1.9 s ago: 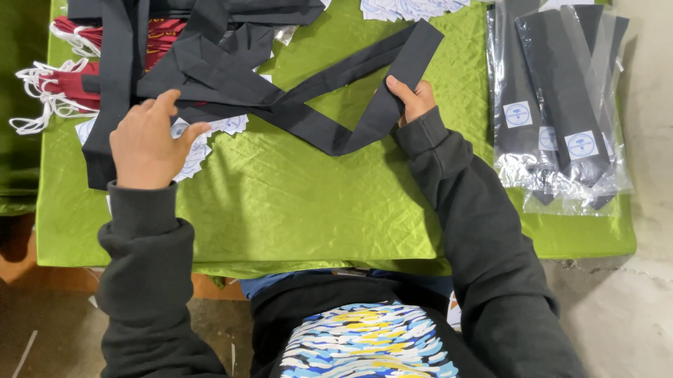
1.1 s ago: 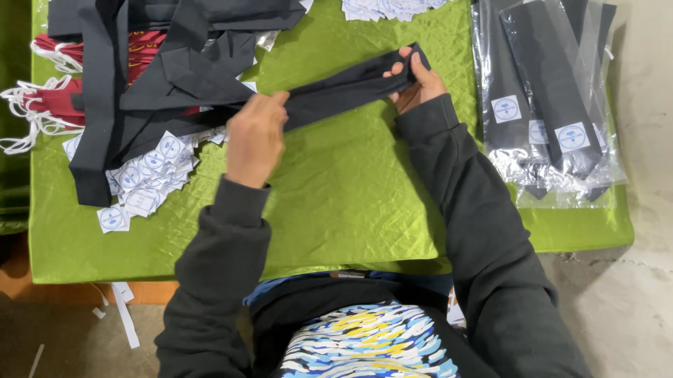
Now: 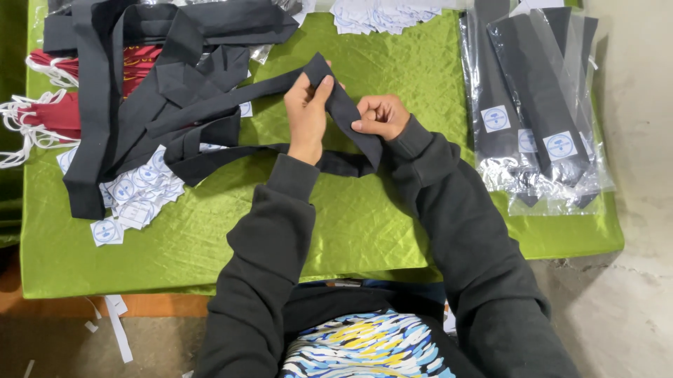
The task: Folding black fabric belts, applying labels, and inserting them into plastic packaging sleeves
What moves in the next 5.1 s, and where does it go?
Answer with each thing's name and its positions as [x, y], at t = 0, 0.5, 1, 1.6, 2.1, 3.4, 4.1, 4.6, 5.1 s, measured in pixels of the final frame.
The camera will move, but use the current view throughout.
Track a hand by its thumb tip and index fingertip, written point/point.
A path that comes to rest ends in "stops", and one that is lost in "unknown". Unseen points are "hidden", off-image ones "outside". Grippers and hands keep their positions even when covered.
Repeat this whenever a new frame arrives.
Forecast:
black fabric belt: [352, 121] [366, 166] [365, 158] [360, 159] [357, 160] [343, 172] [343, 173] [343, 169] [350, 160]
left hand: [330, 76]/[330, 63] [367, 140]/[375, 118] [352, 99]/[351, 123] [361, 126]/[357, 134] [370, 115]/[368, 125] [352, 112]/[367, 107] [370, 109]/[373, 124] [364, 103]/[367, 124] [377, 117]/[373, 132]
right hand: [352, 124]/[355, 120] [363, 90]/[352, 87] [349, 102]/[352, 100] [362, 96]/[354, 95] [371, 83]/[363, 93] [391, 71]/[377, 90] [397, 68]/[373, 82] [367, 84]/[367, 102] [388, 66]/[368, 96]

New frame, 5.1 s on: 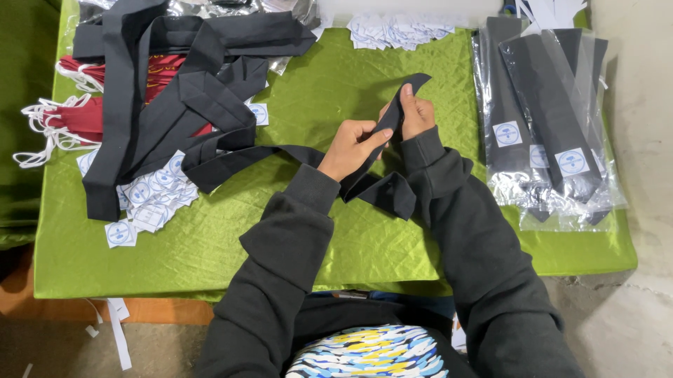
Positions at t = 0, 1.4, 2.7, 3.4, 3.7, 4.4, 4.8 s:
black fabric belt: [363, 173] [382, 163] [362, 164] [373, 163] [385, 161] [382, 118] [388, 117]
left hand: [391, 133]/[387, 147] [391, 131]/[380, 146] [366, 122]/[372, 102] [387, 139]/[391, 126] [397, 145]/[396, 131] [387, 131]/[387, 146] [385, 128]/[380, 142]
right hand: [403, 83]/[382, 112] [398, 86]/[381, 111] [399, 88]/[393, 106] [418, 81]/[386, 92] [417, 82]/[387, 98] [373, 108]/[371, 105] [402, 84]/[376, 103]

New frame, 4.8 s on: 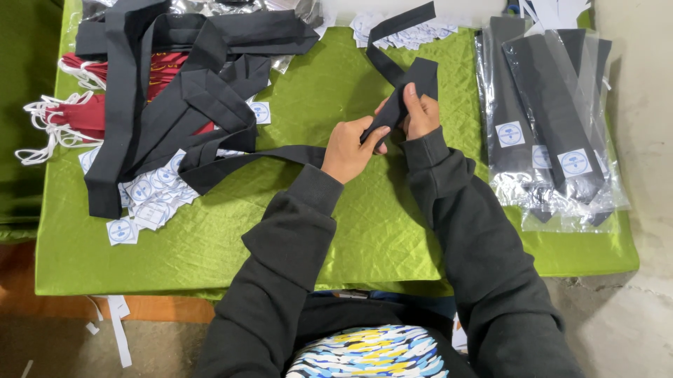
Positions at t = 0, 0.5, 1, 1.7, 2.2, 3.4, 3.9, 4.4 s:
black fabric belt: [389, 116] [392, 105] [392, 118] [388, 114] [395, 114] [400, 105] [405, 103] [400, 105]
left hand: [387, 127]/[382, 141] [381, 121]/[382, 140] [386, 133]/[388, 133] [381, 124]/[379, 133] [385, 125]/[381, 136] [371, 123]/[381, 129] [375, 123]/[375, 143] [369, 128]/[369, 133]
right hand: [404, 82]/[377, 102] [379, 103]/[373, 116] [407, 86]/[378, 117] [391, 90]/[380, 100] [410, 82]/[375, 105] [363, 122]/[365, 107] [367, 111]/[364, 107] [386, 97]/[391, 90]

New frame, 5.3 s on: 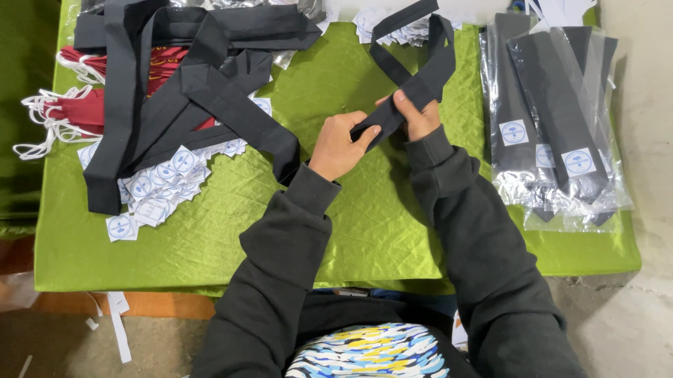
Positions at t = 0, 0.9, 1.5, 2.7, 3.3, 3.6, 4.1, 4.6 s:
black fabric belt: [419, 89] [453, 81] [451, 72] [424, 84] [414, 71] [420, 63] stops
left hand: [374, 125]/[372, 135] [374, 131]/[371, 137] [377, 130]/[371, 138] [387, 130]/[365, 147] [385, 128]/[377, 137] [382, 121]/[366, 136] [389, 134]/[369, 143] [380, 129]/[374, 128]
right hand: [396, 90]/[385, 99] [425, 74]/[415, 72] [422, 86]/[421, 86] [403, 88]/[380, 104] [421, 83]/[410, 117] [409, 96]/[400, 112] [417, 88]/[405, 104] [421, 85]/[417, 100]

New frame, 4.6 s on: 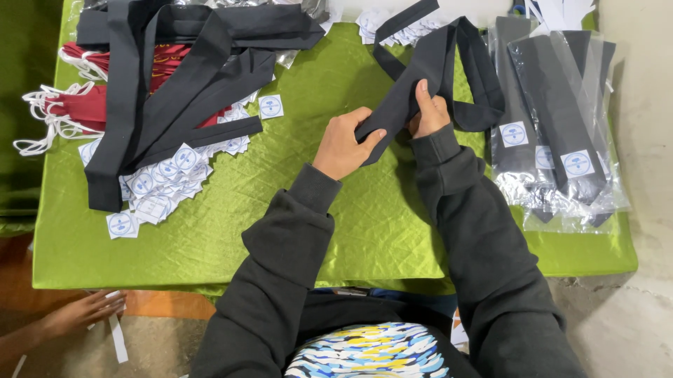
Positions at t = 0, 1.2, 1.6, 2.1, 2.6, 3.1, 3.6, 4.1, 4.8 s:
black fabric belt: [426, 65] [419, 61] [433, 64] [430, 73] [427, 75] [425, 79] [423, 86] [421, 81] [416, 67]
left hand: [382, 129]/[375, 128] [368, 112]/[361, 132] [364, 114]/[369, 117] [362, 126]/[385, 86] [373, 114]/[369, 102] [365, 131]/[367, 93] [371, 134]/[363, 78] [383, 157]/[392, 130] [338, 107]/[341, 111]
right hand: [422, 86]/[418, 102] [403, 100]/[396, 110] [388, 98]/[383, 122] [378, 122]/[383, 135] [374, 122]/[376, 133] [378, 113]/[379, 90] [391, 102]/[385, 115] [396, 95]/[401, 78] [428, 96]/[419, 75]

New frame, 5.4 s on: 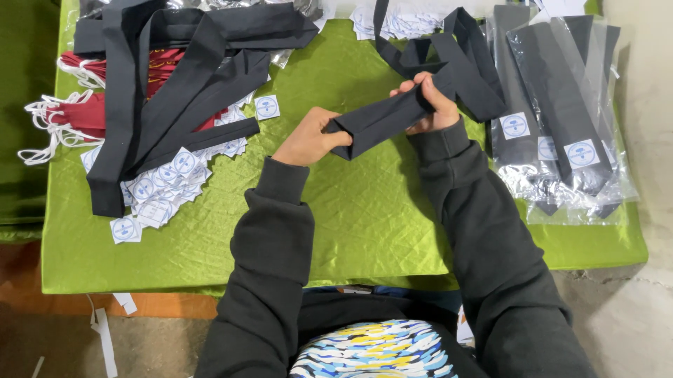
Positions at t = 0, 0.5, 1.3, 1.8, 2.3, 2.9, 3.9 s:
black fabric belt: [415, 100] [403, 82] [428, 103] [417, 107] [391, 79] [390, 109] [329, 74]
left hand: [348, 135]/[353, 134] [227, 86]/[245, 72] [395, 124]/[389, 112] [353, 97]/[329, 84] [323, 96]/[305, 69] [370, 122]/[362, 85] [272, 80]/[271, 69]
right hand: [427, 77]/[416, 79] [448, 67]/[438, 63] [398, 93]/[377, 88] [384, 106]/[376, 105] [432, 78]/[393, 90] [417, 76]/[404, 79] [421, 83]/[431, 73]

